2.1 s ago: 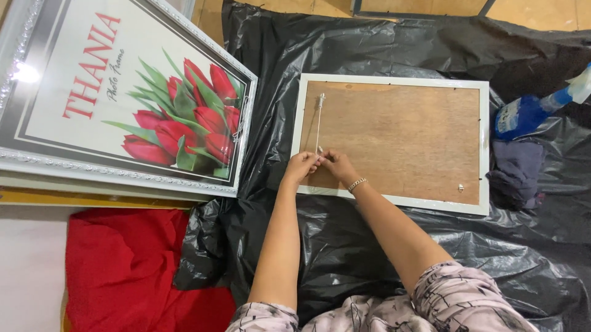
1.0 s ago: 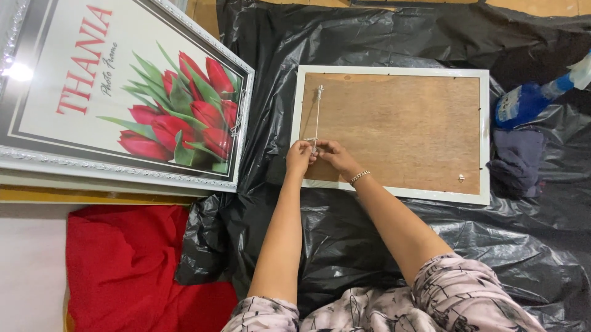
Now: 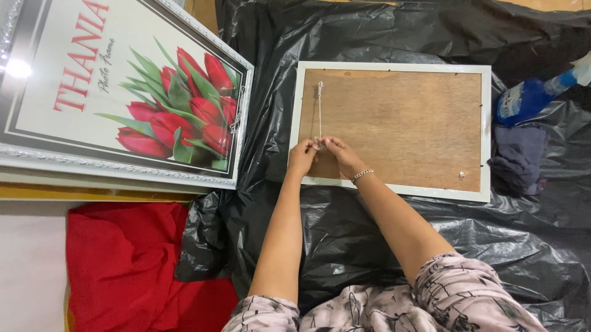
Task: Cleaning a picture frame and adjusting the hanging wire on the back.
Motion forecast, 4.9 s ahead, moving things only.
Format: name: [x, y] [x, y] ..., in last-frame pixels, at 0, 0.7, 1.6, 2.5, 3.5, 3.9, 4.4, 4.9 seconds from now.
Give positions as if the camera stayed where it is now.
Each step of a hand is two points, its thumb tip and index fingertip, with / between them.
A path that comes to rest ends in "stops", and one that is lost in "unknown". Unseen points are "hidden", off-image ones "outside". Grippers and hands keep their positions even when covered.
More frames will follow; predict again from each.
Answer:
right hand: [325, 139]/[319, 140] [319, 153]/[314, 141] [330, 134]/[322, 136] [320, 148]/[316, 142] [326, 141]/[324, 138] [318, 153]/[314, 142] [317, 152]/[315, 143] [328, 140]/[328, 140]

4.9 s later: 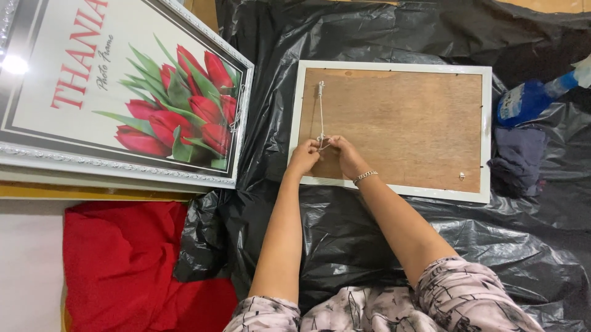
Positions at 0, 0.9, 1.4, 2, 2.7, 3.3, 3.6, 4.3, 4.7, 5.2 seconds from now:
white hanging cord: [321, 136] [316, 135] [319, 136] [319, 140] [321, 134] [298, 144] [286, 146] [304, 152] [307, 164] [270, 180]
left hand: [318, 157]/[320, 145] [313, 141]/[313, 145] [312, 140]/[318, 147] [317, 153]/[320, 150] [316, 133]/[322, 134] [293, 134]/[301, 136] [288, 140]/[293, 142] [291, 140]/[287, 134] [316, 107]/[308, 97] [314, 89]/[309, 90]
right hand: [328, 140]/[328, 140] [318, 152]/[314, 142] [319, 148]/[316, 144] [344, 131]/[339, 134] [329, 148]/[328, 139] [334, 167]/[333, 176] [374, 143]/[374, 148] [349, 143]/[357, 124] [341, 144]/[347, 123] [338, 146]/[346, 123]

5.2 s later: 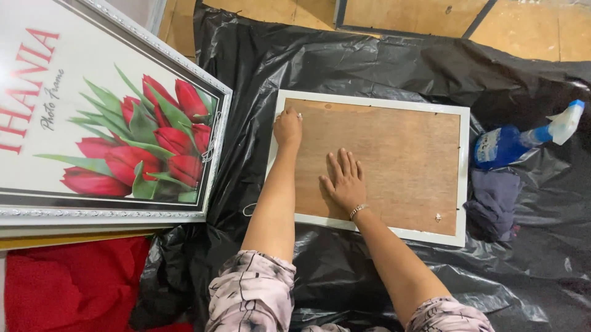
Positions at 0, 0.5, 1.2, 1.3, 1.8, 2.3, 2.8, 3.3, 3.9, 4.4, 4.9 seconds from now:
white hanging cord: [249, 208] [285, 170] [297, 121] [296, 120] [284, 162] [290, 162] [290, 119] [290, 118] [282, 118] [296, 118] [295, 122]
left hand: [298, 115]/[293, 116] [294, 127]/[293, 127] [299, 127]/[295, 120] [296, 125]/[294, 122] [290, 120]/[294, 120] [302, 128]/[292, 122] [291, 125]/[291, 118] [294, 119]/[292, 118] [276, 112]/[276, 106] [292, 121]/[296, 115] [293, 125]/[294, 120]

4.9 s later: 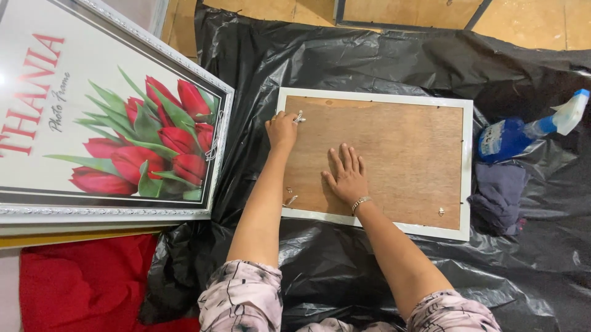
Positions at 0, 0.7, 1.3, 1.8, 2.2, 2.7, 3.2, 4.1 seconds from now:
white hanging cord: [297, 120] [301, 123] [298, 118] [298, 114] [297, 118] [299, 115] [294, 137] [296, 116]

